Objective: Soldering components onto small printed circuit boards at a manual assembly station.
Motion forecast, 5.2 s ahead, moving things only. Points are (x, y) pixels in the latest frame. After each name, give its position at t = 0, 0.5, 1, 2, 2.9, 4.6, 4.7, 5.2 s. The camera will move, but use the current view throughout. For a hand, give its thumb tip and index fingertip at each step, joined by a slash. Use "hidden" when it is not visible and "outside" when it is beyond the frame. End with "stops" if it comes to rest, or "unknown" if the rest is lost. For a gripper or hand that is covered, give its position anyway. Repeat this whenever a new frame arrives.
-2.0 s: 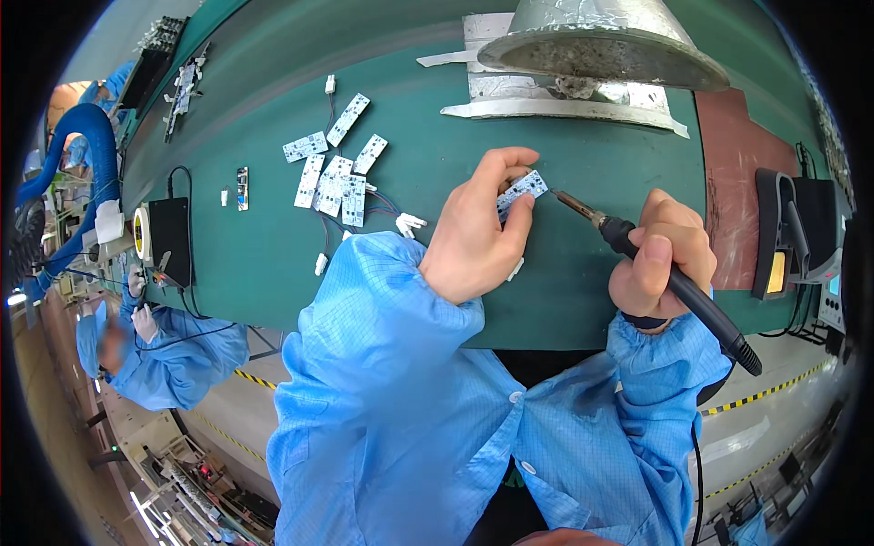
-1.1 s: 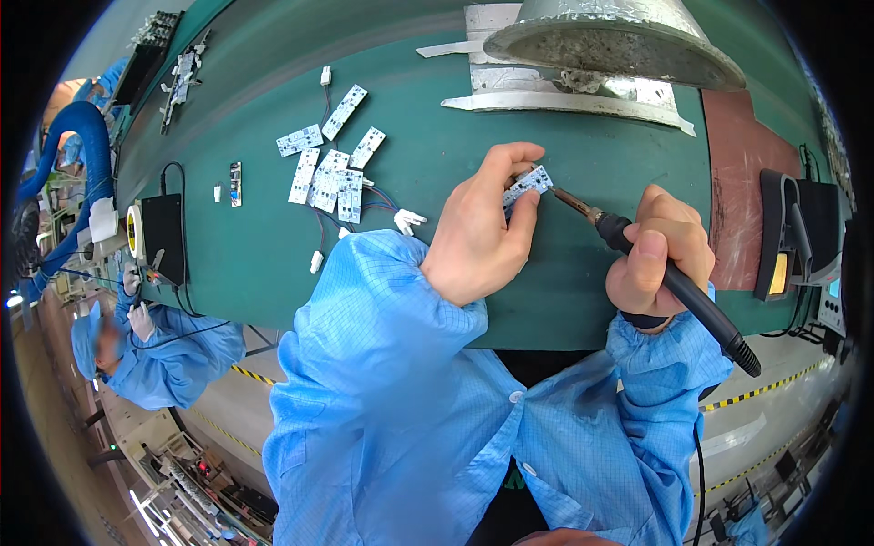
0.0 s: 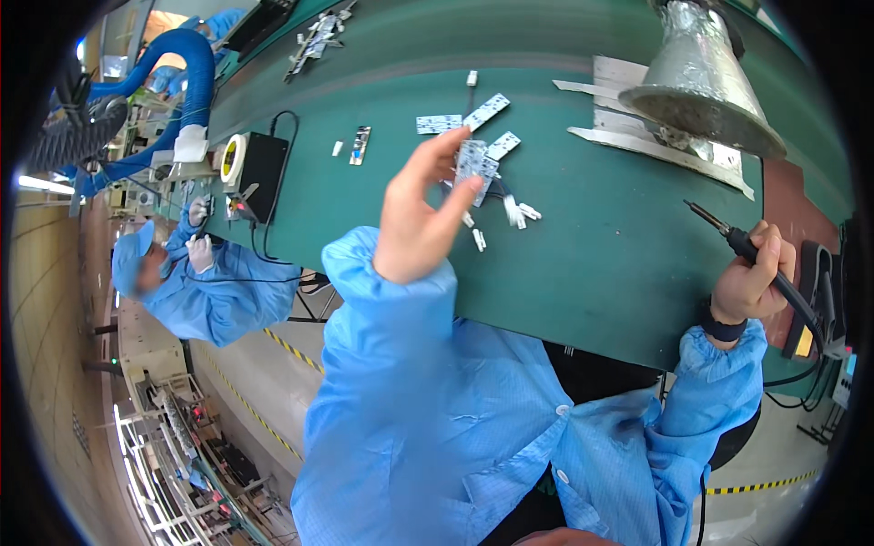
black soldering iron: (744, 246) (748, 244) (750, 245) (750, 243) (711, 261) (696, 259) stops
small white circuit board with connector: (471, 161) (479, 179) stops
small white circuit board with connector: (361, 145) (346, 138) (591, 263) (575, 239) (618, 209) (607, 205) stops
left hand: (477, 182)/(469, 135) (351, 145)/(342, 128) (568, 260)/(589, 225) (576, 265)/(572, 217) (616, 218)/(620, 192) (615, 216)/(619, 177) stops
right hand: (772, 241)/(756, 245) (770, 227)/(753, 233) (769, 226)/(753, 228) (770, 225)/(753, 230) (722, 245)/(715, 251) (701, 248)/(701, 247) stops

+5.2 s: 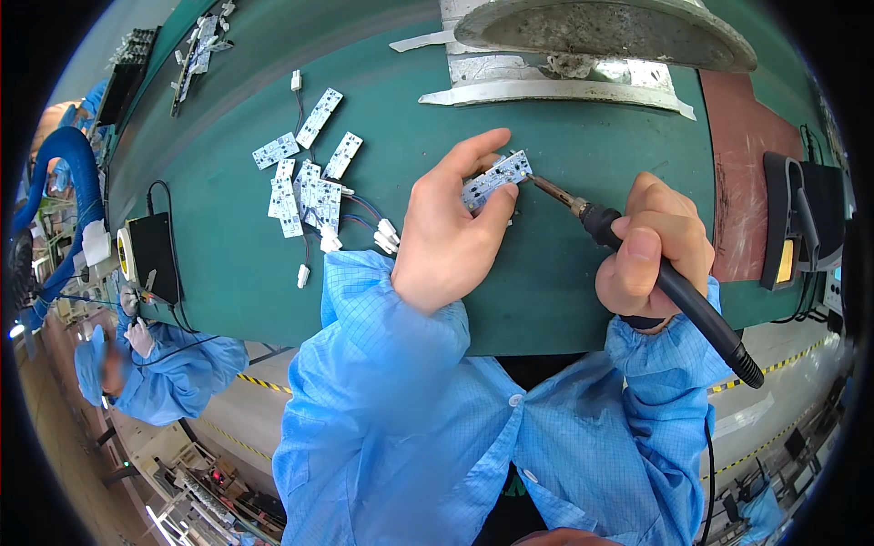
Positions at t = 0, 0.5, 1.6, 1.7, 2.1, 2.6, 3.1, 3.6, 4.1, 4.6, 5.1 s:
black soldering iron: (628, 246) (710, 202) (699, 202) (704, 212) (714, 214) (705, 206) (727, 208) (725, 209) (722, 198) (724, 189) (722, 180)
small white circuit board with connector: (497, 180) (479, 210) hidden hidden hidden hidden hidden hidden hidden hidden hidden
pile of small circuit boards: (309, 176) (309, 176) (356, 13) outside outside outside outside stops
bunch of long circuit board strips: (201, 49) (201, 49) (201, 49) (201, 49) (201, 49) (201, 49) (201, 49) (239, 4) (215, 14) (228, 140) (440, 242)
left hand: (507, 190)/(500, 138) (475, 220)/(466, 179) (360, 24)/outside outside outside outside (217, 20)/(194, 19) (257, 25)/(222, 29) (232, 34)/(201, 37) (263, 204)/(225, 129) (368, 270)/(370, 204)
right hand: (638, 231)/(638, 224) (747, 192)/(723, 198) (721, 180)/(705, 199) (723, 186)/(707, 205) (734, 193)/(715, 208) (737, 186)/(719, 212) (756, 191)/(737, 210) (750, 189)/(733, 205) (749, 180)/(732, 196) (746, 167)/(728, 158) (748, 159)/(733, 158)

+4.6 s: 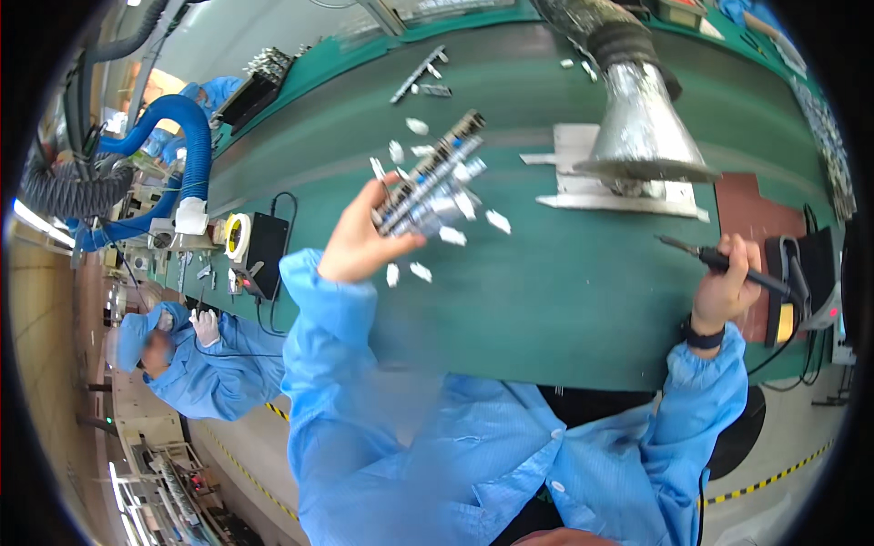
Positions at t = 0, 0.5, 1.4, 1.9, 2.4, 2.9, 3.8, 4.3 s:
black soldering iron: (724, 263) (721, 257) (747, 267) (740, 258) (737, 252) (737, 252) (739, 238) (744, 244)
bunch of long circuit board strips: (430, 184) (549, 288) (569, 284) stops
long circuit board strip: (418, 74) (418, 74) (417, 70) (376, 100) (537, 261) (552, 261) stops
long circuit board strip: hidden hidden hidden hidden hidden (604, 332) (658, 319) (651, 324)
left hand: (424, 238)/(402, 176) (490, 303)/(504, 258) (404, 79)/(401, 72) (345, 120)/(353, 113) (467, 309)/(489, 281) (534, 359)/(554, 326) (619, 361)/(618, 300) (605, 350)/(608, 321)
right hand: (738, 245)/(726, 242) (737, 239)/(728, 240) (739, 249)/(727, 259) (734, 235)/(718, 249) (732, 230)/(715, 241) (733, 229)/(715, 236) (758, 236)/(740, 234) (760, 240)/(741, 239)

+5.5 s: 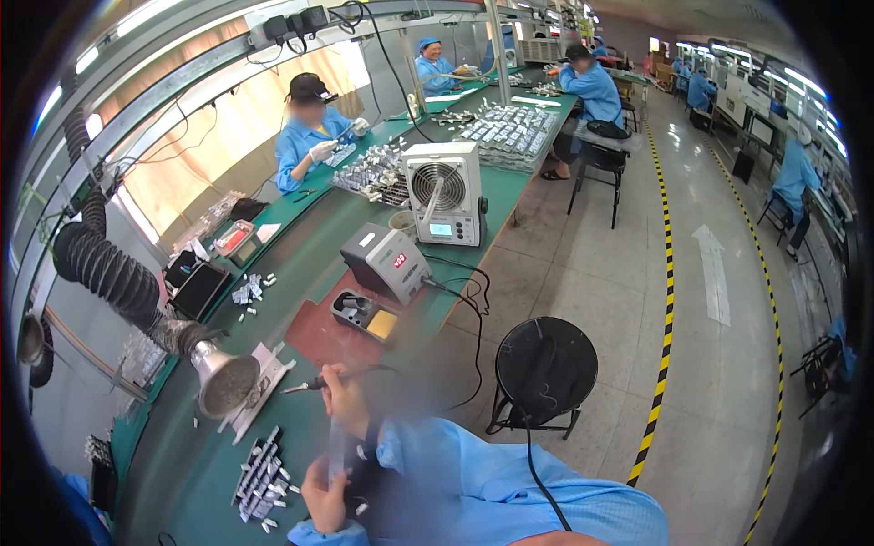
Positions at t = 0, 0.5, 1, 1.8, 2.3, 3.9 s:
black soldering iron: (328, 381) (334, 391) (346, 412) (329, 416) (348, 391) hidden
long circuit board strip: (336, 450) (345, 449) hidden hidden (346, 443) (352, 443)
left hand: (344, 475)/(330, 455) (360, 480)/(352, 460) (358, 475)/(343, 455) (354, 481)/(347, 457) (352, 480)/(340, 457) (349, 481)/(338, 454)
right hand: (327, 370)/(326, 380) (341, 378)/(333, 383) (355, 399)/(347, 403) (337, 403)/(332, 410) (353, 379)/(346, 384) unknown

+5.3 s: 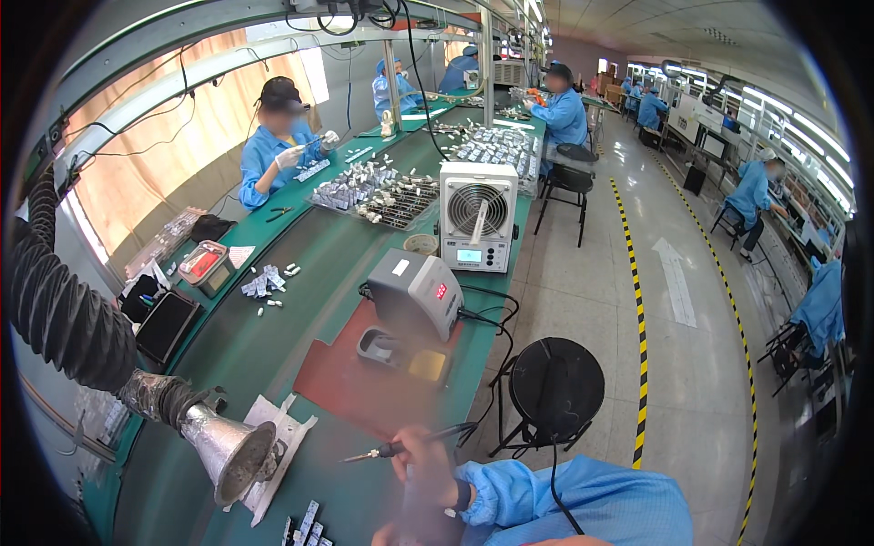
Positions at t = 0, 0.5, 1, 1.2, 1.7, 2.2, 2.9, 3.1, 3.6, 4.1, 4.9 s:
black soldering iron: hidden (399, 446) (398, 447) (399, 447) (399, 446) (399, 446) (401, 446) (401, 445) (401, 447) (408, 442) (419, 436)
long circuit board strip: (408, 500) (409, 500) (409, 500) (407, 500) (409, 499) (409, 500) (410, 500) (410, 502) (409, 504) (410, 513) (404, 521)
left hand: (423, 544)/(394, 516) (422, 542)/(395, 517) (422, 542)/(395, 517) (423, 543)/(394, 517) (424, 543)/(394, 515) (420, 542)/(392, 516) (421, 542)/(397, 518) (421, 541)/(396, 518) (422, 543)/(399, 519) (422, 545)/(401, 521) outside/(385, 539)

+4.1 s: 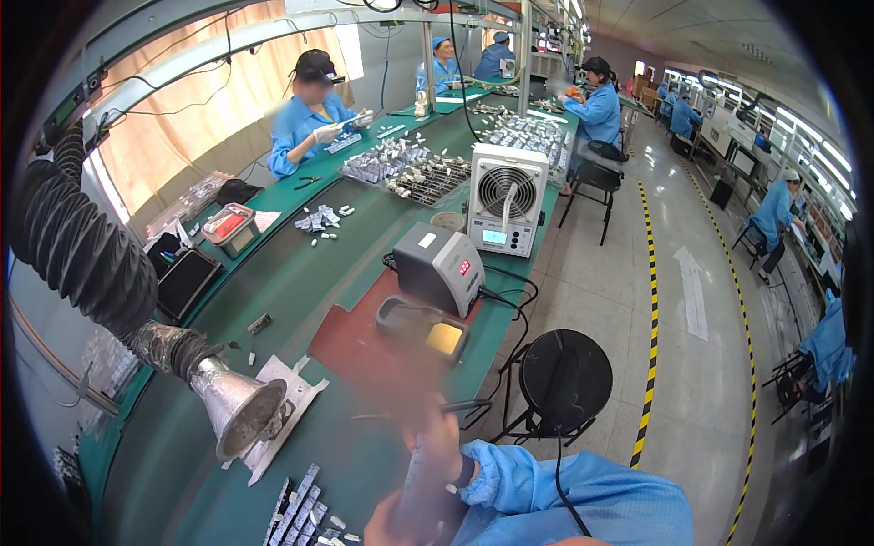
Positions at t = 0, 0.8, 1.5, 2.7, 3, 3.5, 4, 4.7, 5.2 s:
black soldering iron: (417, 412) (428, 407) (431, 393) (443, 365) (439, 359) (421, 368) (396, 372) (392, 359) (424, 370)
bunch of long circuit board strips: (298, 509) (298, 509) (298, 509) (298, 509) (298, 509) (292, 513) (350, 488) (369, 485) (369, 485)
long circuit board strip: (277, 509) (277, 509) (277, 509) (277, 509) (277, 509) (247, 523) (257, 502) hidden hidden
long circuit board strip: (410, 485) (402, 492) (395, 485) (400, 466) (405, 455) (397, 465) (372, 475) (289, 475) hidden
left hand: (417, 519)/(399, 492) (397, 526)/(381, 509) (378, 518)/(367, 508) (408, 516)/(399, 501) (407, 535)/(382, 520) (307, 526)/(287, 503) (343, 525)/(304, 492) (285, 505)/(269, 485) (295, 289)/(291, 281)
right hand: (425, 400)/(416, 406) (439, 394)/(426, 397) (449, 376)/(430, 381) (465, 351)/(445, 357) (462, 349)/(434, 364) (438, 358)/(413, 375) (415, 360)/(388, 372) (409, 347)/(393, 353) (426, 390)/(425, 373)

